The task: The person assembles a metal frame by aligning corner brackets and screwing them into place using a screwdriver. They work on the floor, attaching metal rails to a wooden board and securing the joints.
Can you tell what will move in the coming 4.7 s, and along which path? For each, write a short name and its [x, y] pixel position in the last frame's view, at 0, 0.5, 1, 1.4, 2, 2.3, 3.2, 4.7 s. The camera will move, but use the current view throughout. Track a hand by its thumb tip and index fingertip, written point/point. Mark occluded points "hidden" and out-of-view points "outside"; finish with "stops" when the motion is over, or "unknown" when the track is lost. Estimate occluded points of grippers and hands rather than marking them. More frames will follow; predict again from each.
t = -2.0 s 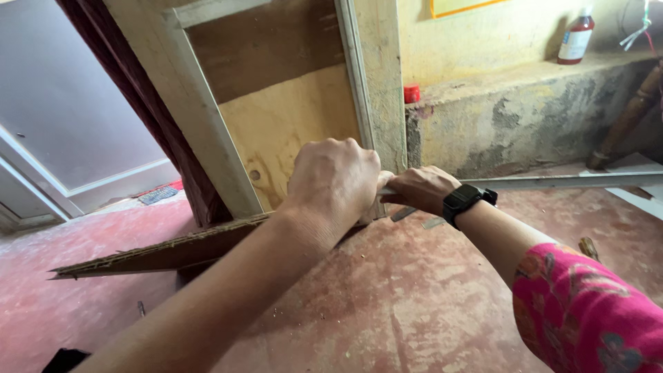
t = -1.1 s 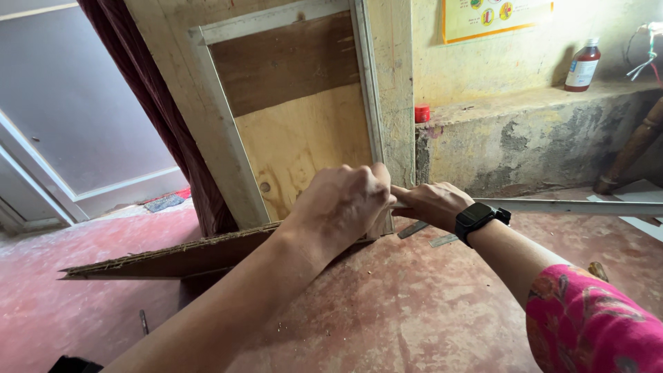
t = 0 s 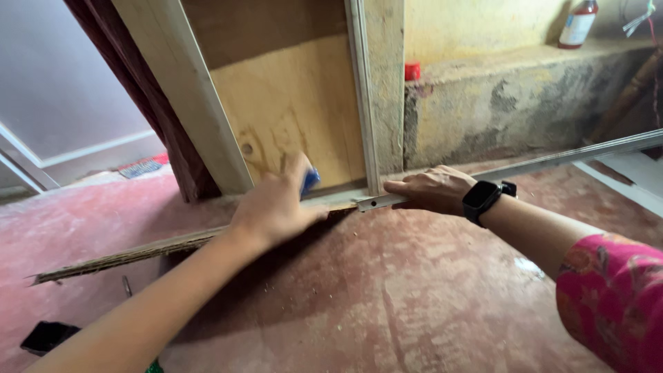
plywood panel with aluminium frame: [212, 238] [226, 271] [228, 273] [211, 261] [244, 276] [255, 288] [250, 282] [189, 240]
blue-handled screwdriver: [309, 180] [301, 275] [294, 286] [292, 276] [273, 328] [273, 337] [278, 264] [227, 233]
left hand: [325, 208]/[301, 174] [306, 271]/[316, 267] [294, 280]/[318, 277] [293, 275]/[320, 270] [284, 315]/[297, 317] [282, 337]/[288, 332] [286, 267]/[283, 269] [231, 246]/[223, 219]
right hand: [394, 209]/[397, 190] [430, 283]/[414, 263] [447, 304]/[417, 278] [449, 286]/[406, 259] outside/[392, 336] outside/[415, 355] [361, 238]/[380, 241] [348, 201]/[358, 165]

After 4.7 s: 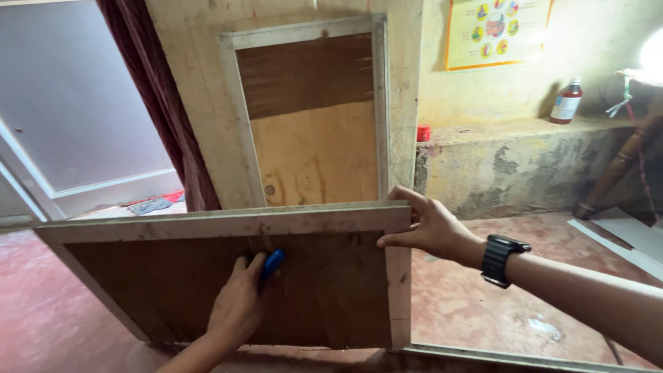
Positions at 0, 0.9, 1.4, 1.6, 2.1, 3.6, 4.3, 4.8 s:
plywood panel with aluminium frame: [228, 275] [248, 296] [249, 304] [248, 297] [250, 294] [273, 284] [276, 280] [278, 280]
blue-handled screwdriver: [268, 268] [304, 334] [320, 344] [347, 333] [370, 329] [352, 269] [360, 269] [359, 267]
left hand: [272, 280]/[264, 256] [316, 350]/[304, 338] [322, 365]/[330, 327] [351, 348]/[360, 320] [380, 344]/[388, 316] [361, 291]/[365, 270] [364, 286]/[370, 271] [365, 286]/[369, 264]
right hand: [380, 242]/[386, 213] [392, 314]/[372, 294] [395, 330]/[386, 307] [394, 321]/[380, 300] [395, 310]/[383, 296] [398, 284]/[395, 267] [405, 285]/[401, 264] [404, 289]/[399, 269]

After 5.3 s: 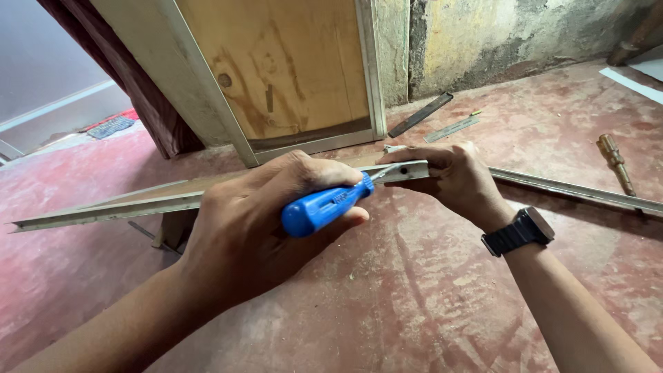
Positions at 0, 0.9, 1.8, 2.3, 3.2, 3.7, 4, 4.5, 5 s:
plywood panel with aluminium frame: [197, 197] [212, 194] [202, 193] [227, 180] [221, 192] [373, 160] [177, 204] [200, 201] [202, 200]
blue-handled screwdriver: [340, 200] [379, 214] [398, 158] [404, 168] [417, 188] [409, 164] [410, 171] [409, 190] [408, 191]
left hand: [363, 224]/[348, 182] [396, 238]/[393, 199] [377, 153]/[377, 158] [402, 167]/[396, 171] [407, 211]/[379, 203] [406, 192]/[382, 166] [402, 195]/[377, 179] [378, 182]/[372, 182] [375, 188]/[376, 189]
right hand: [396, 183]/[389, 156] [395, 180]/[388, 159] [404, 169]/[402, 144] [410, 147]/[401, 134] [402, 165]/[397, 144] [406, 164]/[403, 143] [401, 160]/[399, 139] [390, 173]/[392, 148] [393, 175]/[388, 146]

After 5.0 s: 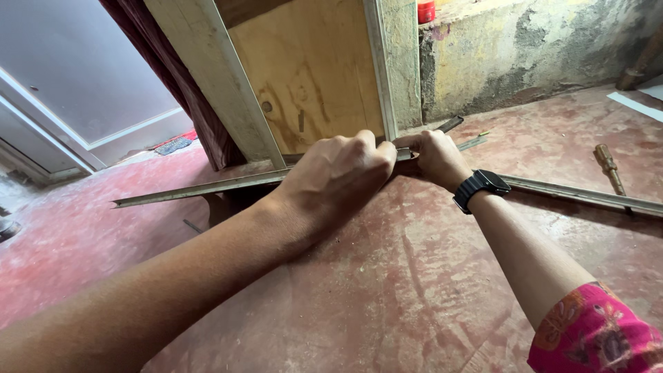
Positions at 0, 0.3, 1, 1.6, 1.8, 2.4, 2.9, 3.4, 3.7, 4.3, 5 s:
blue-handled screwdriver: [383, 158] [383, 158] [381, 158] hidden hidden hidden [349, 157] [370, 182] [341, 171] [338, 177] [339, 180]
left hand: [363, 157]/[365, 160] [368, 158]/[369, 159] [365, 156]/[359, 169] [358, 161]/[356, 164] [363, 160]/[355, 165] [337, 160]/[337, 155] [332, 163]/[323, 163] [354, 220]/[346, 196] [338, 172]/[324, 164] [338, 188]/[327, 160] [337, 194]/[326, 174]
right hand: [393, 168]/[389, 145] [394, 167]/[390, 146] [389, 166]/[386, 150] [391, 168]/[388, 148] [390, 169]/[388, 150] [389, 177]/[403, 171] [415, 139]/[414, 169] [396, 151]/[393, 174] [403, 152]/[401, 178] [404, 150]/[394, 171] [398, 158]/[396, 173]

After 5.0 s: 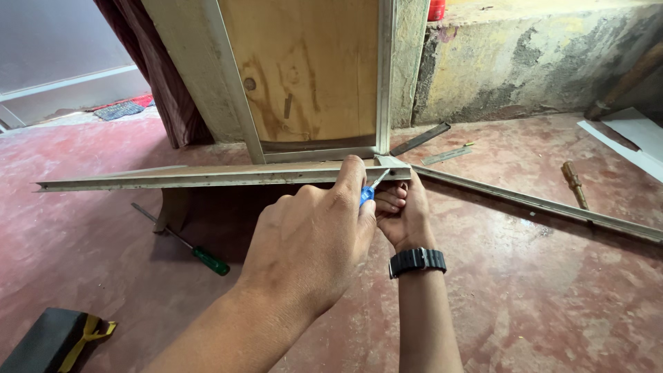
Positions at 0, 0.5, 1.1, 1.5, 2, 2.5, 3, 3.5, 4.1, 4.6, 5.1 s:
plywood panel with aluminium frame: [228, 176] [231, 175] [235, 174] [236, 172] [240, 173] [236, 172] [235, 172] [235, 168] [209, 176] [233, 175] [236, 175]
blue-handled screwdriver: [367, 195] [370, 192] [379, 188] [375, 186] [381, 176] [386, 167] hidden hidden [364, 162] [388, 181] [399, 187]
left hand: [365, 212]/[348, 185] [371, 203]/[356, 174] [385, 194]/[372, 176] [383, 188]/[363, 186] [392, 180]/[393, 180] [402, 172]/[388, 160] [359, 190]/[359, 182] [386, 205]/[385, 207] [370, 168]/[347, 177] [378, 196]/[365, 194] [375, 207]/[367, 200]
right hand: [404, 165]/[403, 182] [407, 163]/[392, 174] [407, 159]/[395, 168] [408, 161]/[399, 175] [391, 154]/[386, 169] [402, 166]/[387, 166] [403, 160]/[394, 167] [403, 162]/[392, 168] [403, 164]/[398, 180] [403, 167]/[395, 172] [403, 168]/[396, 169]

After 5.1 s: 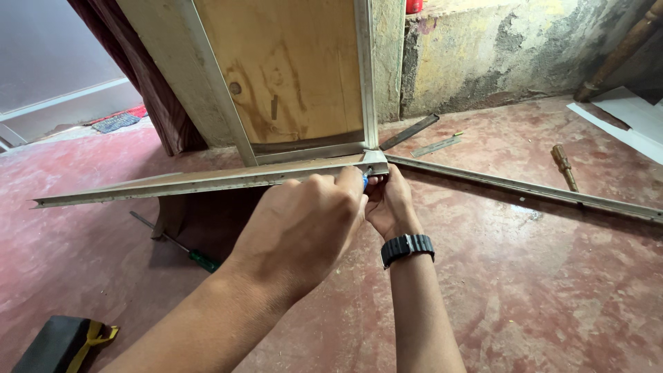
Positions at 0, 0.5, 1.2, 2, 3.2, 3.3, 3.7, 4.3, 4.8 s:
blue-handled screwdriver: [365, 182] [367, 187] [359, 185] [327, 178] [354, 182] [355, 182] [362, 182] [362, 193] [353, 185]
left hand: [342, 203]/[335, 197] [383, 219]/[368, 212] [324, 208]/[335, 201] [340, 179]/[306, 189] [340, 194]/[330, 187] [339, 187]/[340, 176] [361, 204]/[355, 203] [362, 215]/[354, 215] [353, 203]/[335, 197]
right hand: [383, 163]/[375, 165] [382, 163]/[365, 171] [381, 167]/[368, 171] [384, 170]/[380, 184] [387, 169]/[378, 171] [386, 165]/[375, 168] [382, 163]/[371, 169] [381, 167]/[373, 173] [385, 170]/[377, 172]

